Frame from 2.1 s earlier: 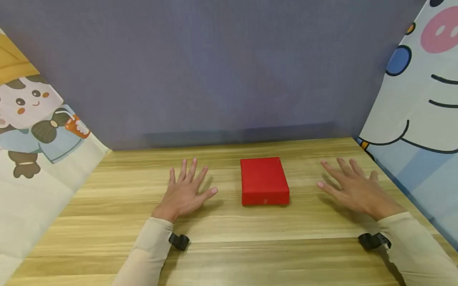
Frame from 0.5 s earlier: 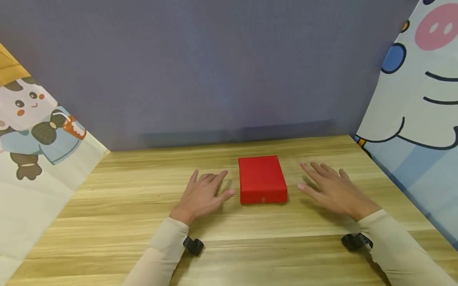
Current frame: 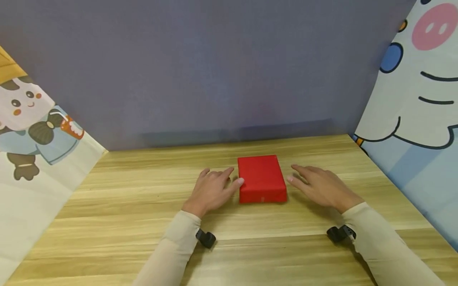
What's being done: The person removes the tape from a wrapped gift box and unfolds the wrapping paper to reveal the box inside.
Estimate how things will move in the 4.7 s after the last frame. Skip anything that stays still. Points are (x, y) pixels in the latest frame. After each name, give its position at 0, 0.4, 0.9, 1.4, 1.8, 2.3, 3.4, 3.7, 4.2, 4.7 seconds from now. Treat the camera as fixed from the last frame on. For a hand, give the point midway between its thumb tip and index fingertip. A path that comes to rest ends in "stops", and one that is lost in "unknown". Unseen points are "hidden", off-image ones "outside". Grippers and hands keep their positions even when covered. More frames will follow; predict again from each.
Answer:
red wrapped gift box: (261, 179) (261, 178) (261, 178) (262, 179) (261, 179) (261, 177) (261, 172) stops
left hand: (241, 175) (242, 170) (243, 173) (247, 174) (246, 173) (247, 172) (242, 168) stops
right hand: (294, 173) (283, 168) (282, 173) (281, 176) (279, 175) (280, 172) (280, 171) (280, 168) stops

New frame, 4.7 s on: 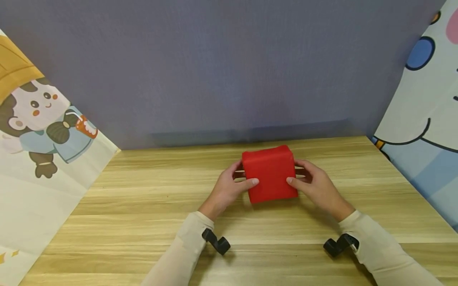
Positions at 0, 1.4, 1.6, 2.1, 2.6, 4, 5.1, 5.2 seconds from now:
red wrapped gift box: (270, 174) (276, 174) (279, 177) (280, 177) (279, 171) (269, 178) stops
left hand: (254, 169) (260, 176) (261, 178) (260, 177) (253, 172) stops
right hand: (292, 170) (305, 163) (301, 165) (299, 166) (303, 164) (292, 173) (289, 174) (288, 175)

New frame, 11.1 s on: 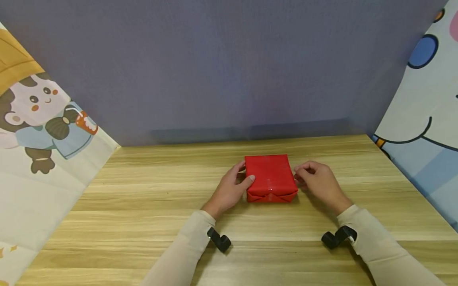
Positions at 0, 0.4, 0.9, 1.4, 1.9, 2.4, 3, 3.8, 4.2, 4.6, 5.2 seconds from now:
left hand: (253, 169) (253, 168) (251, 170) (250, 170) (252, 171) (252, 171) (250, 171) (258, 174) stops
right hand: (299, 171) (299, 173) (302, 172) (303, 169) (300, 163) (299, 166) (294, 168) (286, 173) stops

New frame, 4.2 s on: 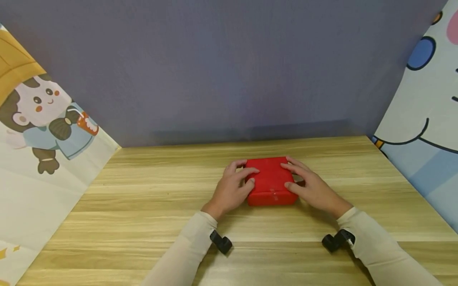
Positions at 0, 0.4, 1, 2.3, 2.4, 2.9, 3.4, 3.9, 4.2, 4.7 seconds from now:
left hand: (258, 177) (258, 176) (257, 178) (257, 177) (257, 178) (257, 179) (254, 175) (259, 172) (257, 172) (250, 171)

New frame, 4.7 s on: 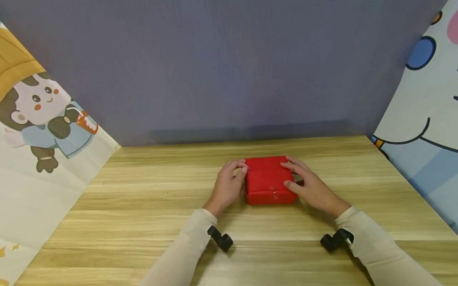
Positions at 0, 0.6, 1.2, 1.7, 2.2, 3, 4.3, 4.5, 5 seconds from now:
left hand: (250, 170) (242, 168) (236, 166) (236, 167) (239, 169) (254, 171) stops

